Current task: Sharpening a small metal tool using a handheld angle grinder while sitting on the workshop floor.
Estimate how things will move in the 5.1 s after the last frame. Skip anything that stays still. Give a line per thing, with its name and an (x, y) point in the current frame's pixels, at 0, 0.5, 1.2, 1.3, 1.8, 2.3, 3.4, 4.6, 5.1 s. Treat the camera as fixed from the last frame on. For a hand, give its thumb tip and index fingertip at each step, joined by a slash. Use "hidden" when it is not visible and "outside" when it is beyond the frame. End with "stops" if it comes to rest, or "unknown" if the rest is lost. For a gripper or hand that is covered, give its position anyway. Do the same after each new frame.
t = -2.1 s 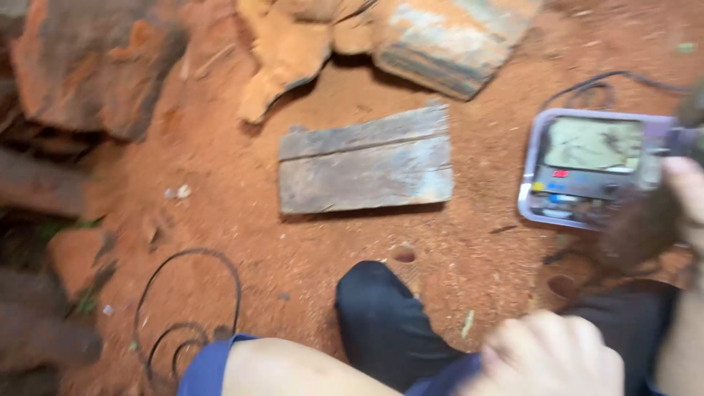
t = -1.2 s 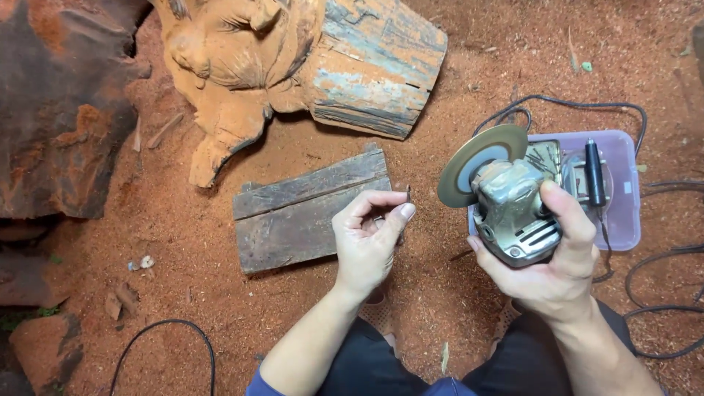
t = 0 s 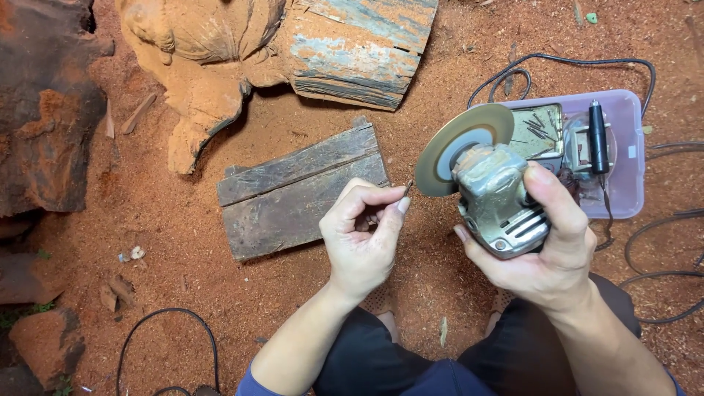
angle grinder: (491, 189) (488, 191) (487, 192) (490, 190) (487, 190) (487, 192) (512, 175) (479, 189) (478, 190)
right hand: (470, 225)/(539, 179) (467, 229)/(536, 181) (468, 228)/(532, 180) (468, 227)/(538, 176) (468, 227)/(535, 181) (467, 231)/(536, 182) (480, 216)/(566, 163) (464, 220)/(523, 178) (463, 222)/(521, 177)

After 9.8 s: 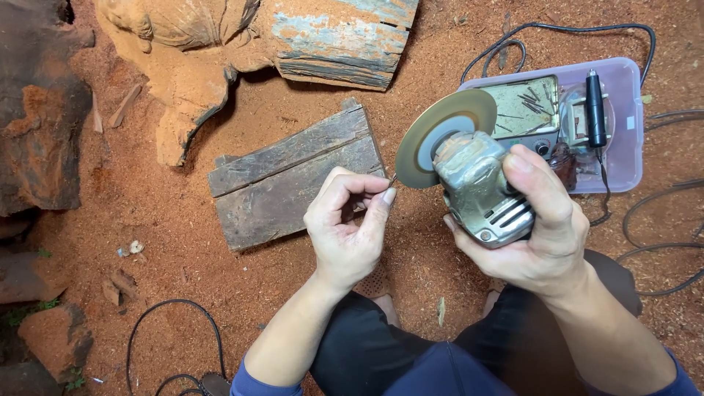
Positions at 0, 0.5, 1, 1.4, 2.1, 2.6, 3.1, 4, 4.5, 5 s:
angle grinder: (472, 176) (486, 170) (472, 175) (480, 171) (474, 176) (478, 174) (472, 180) (493, 166) stops
right hand: (460, 213)/(519, 165) (466, 211)/(536, 158) (461, 208)/(516, 165) (464, 212)/(525, 164) (461, 208)/(518, 165) (464, 209)/(523, 166) (462, 212)/(516, 170) (471, 205)/(544, 157) (471, 207)/(541, 159) (472, 204)/(547, 158)

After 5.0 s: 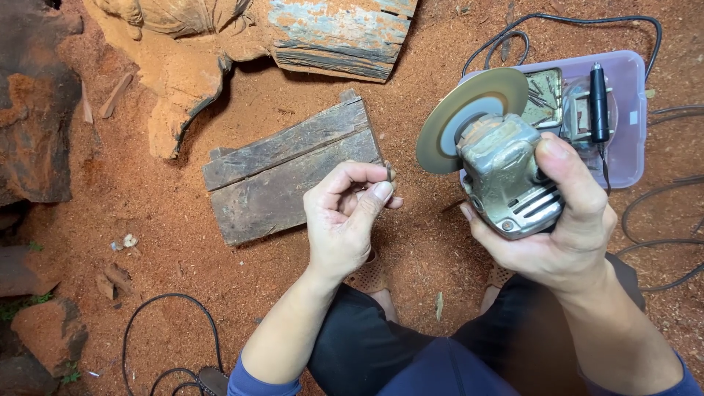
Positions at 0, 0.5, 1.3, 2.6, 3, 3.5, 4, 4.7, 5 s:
angle grinder: (499, 160) (492, 163) (467, 175) (474, 174) (479, 173) (497, 165) (490, 163) (469, 171) (468, 172)
right hand: (474, 201)/(556, 154) (472, 202)/(541, 155) (462, 205)/(513, 171) (464, 205)/(519, 167) (467, 207)/(523, 165) (474, 200)/(549, 152) (470, 197)/(538, 151) (463, 206)/(508, 164) (464, 209)/(507, 167)

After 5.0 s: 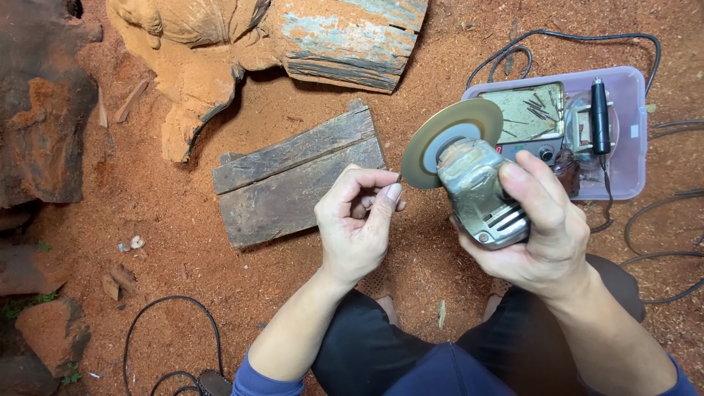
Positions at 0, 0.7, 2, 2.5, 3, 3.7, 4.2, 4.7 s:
right hand: (469, 217)/(513, 176) (470, 215)/(522, 176) (470, 214)/(524, 173) (472, 212)/(531, 171) (471, 215)/(519, 173) (470, 213)/(519, 173) (467, 210)/(517, 171) (474, 216)/(528, 170)

